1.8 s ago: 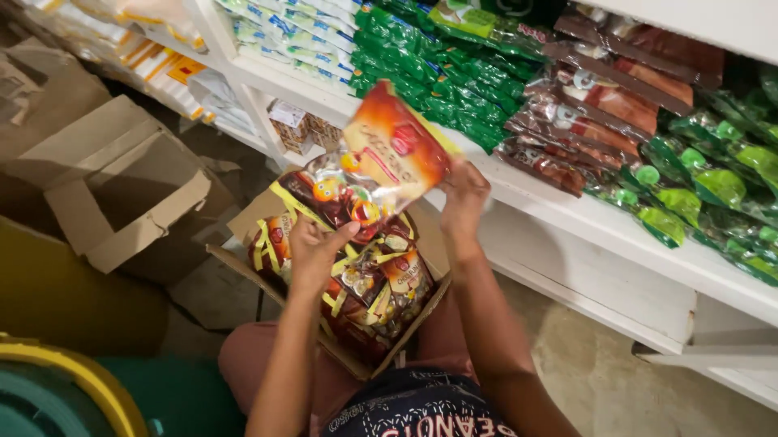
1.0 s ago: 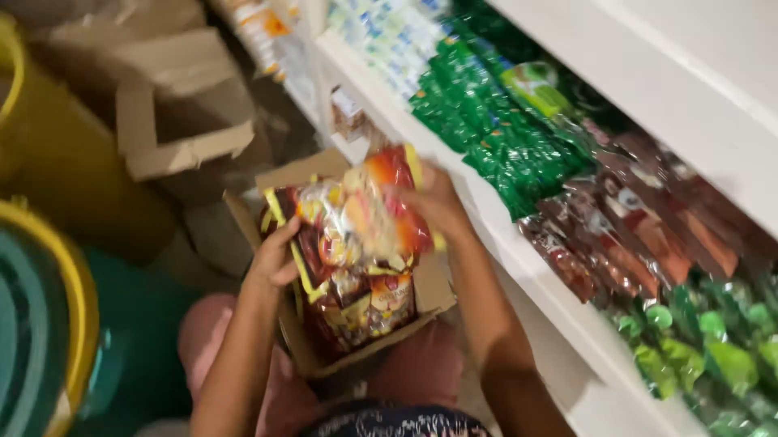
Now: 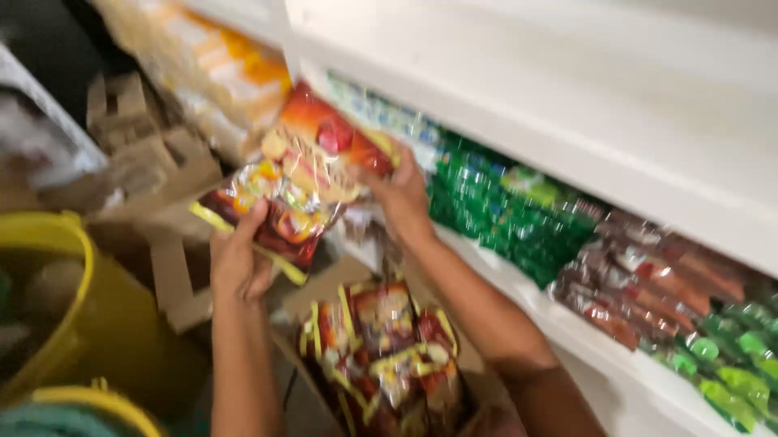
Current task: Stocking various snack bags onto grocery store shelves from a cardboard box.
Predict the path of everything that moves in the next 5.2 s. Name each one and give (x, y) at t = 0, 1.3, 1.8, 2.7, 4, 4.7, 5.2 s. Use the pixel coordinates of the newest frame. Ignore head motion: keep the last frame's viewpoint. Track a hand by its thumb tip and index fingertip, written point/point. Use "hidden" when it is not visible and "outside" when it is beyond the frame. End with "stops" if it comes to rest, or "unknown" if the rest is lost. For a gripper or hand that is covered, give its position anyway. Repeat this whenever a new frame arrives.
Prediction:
Choco Fun Cup snack bag: (298, 180) (347, 27) (343, 27) hidden hidden hidden hidden
Choco Fun Cup snack bag: (438, 333) (438, 333) (438, 333) (438, 333) (382, 325) (327, 330) (343, 344)
left hand: (260, 205)/(259, 187) (375, 60)/(359, 41) (372, 66)/(355, 46) (269, 168)/(255, 156) (399, 392)/(357, 344) (341, 356)/(350, 342) (329, 369)/(348, 345)
right hand: (353, 169)/(377, 136) (374, 55)/(376, 37) (373, 46)/(379, 26) (350, 164)/(338, 153) (401, 311)/(403, 305) (376, 339)/(381, 326) (385, 331)/(386, 319)

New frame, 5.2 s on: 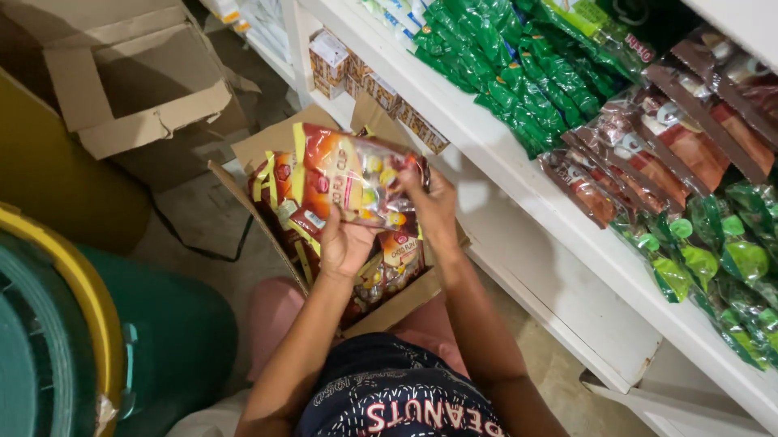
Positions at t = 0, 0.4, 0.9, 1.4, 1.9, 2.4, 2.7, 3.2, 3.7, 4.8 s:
Choco Fun Cup snack bag: (357, 178) (364, 175) (395, 182) (412, 186) (388, 182) (381, 171) (380, 175) (383, 178) outside outside
left hand: (331, 206)/(351, 185) (332, 194)/(348, 179) (334, 167)/(338, 167) (337, 151)/(338, 156) (312, 149)/(315, 152) (280, 172)/(311, 158) (352, 185)/(361, 167) (369, 184)/(357, 153) (311, 43)/outside outside
right hand: (402, 172)/(402, 160) (443, 158)/(435, 159) (474, 145)/(463, 149) (519, 157)/(507, 182) (450, 194)/(448, 196) (463, 156)/(456, 166) (431, 199)/(427, 204) (410, 180)/(410, 153) outside outside

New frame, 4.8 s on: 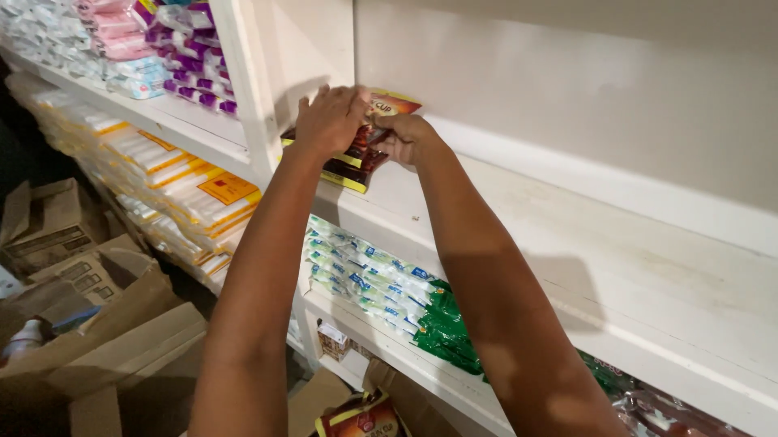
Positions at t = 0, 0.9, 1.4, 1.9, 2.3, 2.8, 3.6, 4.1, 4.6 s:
Choco Fun Cup snack bag: (359, 129) (339, 132) hidden hidden hidden hidden hidden hidden hidden
left hand: (363, 97)/(355, 91) (366, 132)/(364, 108) (322, 211)/(321, 207) (305, 402)/(306, 403) outside outside outside/(317, 436) outside outside

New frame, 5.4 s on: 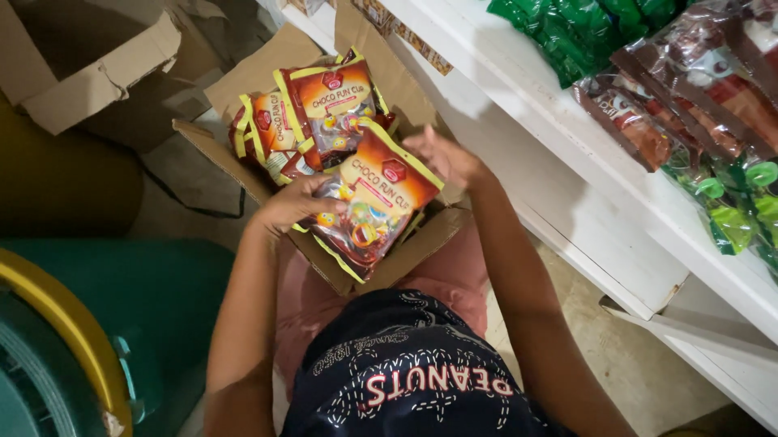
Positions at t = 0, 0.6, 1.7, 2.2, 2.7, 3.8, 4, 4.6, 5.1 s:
Choco Fun Cup snack bag: (371, 200) (330, 154) outside outside outside hidden hidden hidden hidden
Choco Fun Cup snack bag: (333, 104) (333, 104) (333, 104) (333, 104) (333, 104) (333, 104) (333, 104) (333, 104) (240, 52)
left hand: (345, 210)/(352, 188) (296, 160)/(291, 149) outside outside outside outside (207, 19)/outside (269, 166)/(269, 155) (295, 168)/(292, 162)
right hand: (423, 135)/(405, 144) (382, 142)/(369, 119) outside outside outside unknown

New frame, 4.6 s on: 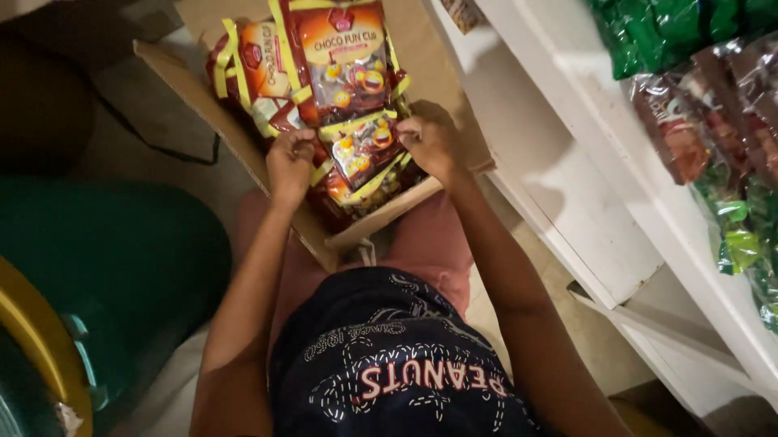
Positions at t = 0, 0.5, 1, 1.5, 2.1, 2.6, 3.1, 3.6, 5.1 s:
Choco Fun Cup snack bag: (343, 57) (340, 42) (352, 77) (340, 109) (371, 118) (382, 109) (386, 25) hidden hidden
left hand: (306, 146)/(309, 134) (328, 150)/(325, 143) (311, 129)/(315, 133) (308, 106)/(319, 86) (342, 97)/(339, 84) (360, 141)/(360, 94) (324, 94)/(309, 53) unknown
right hand: (402, 135)/(402, 126) (378, 75)/(384, 84) (371, 95)/(372, 85) (425, 135)/(422, 126) (425, 143)/(427, 106) (408, 108)/(405, 92) (433, 14)/outside unknown

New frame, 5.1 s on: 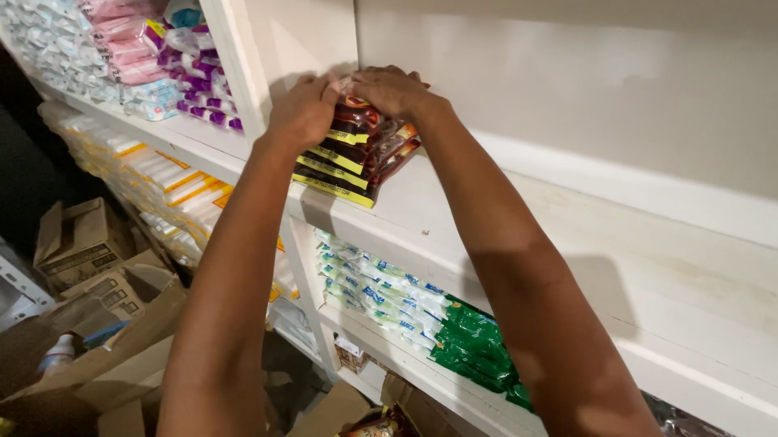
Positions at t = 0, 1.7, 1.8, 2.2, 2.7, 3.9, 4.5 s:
Choco Fun Cup snack bag: outside outside outside outside outside outside (336, 394)
left hand: (337, 85)/(331, 76) (259, 317)/(260, 323) (258, 338)/(260, 345) outside outside outside/(334, 433) outside

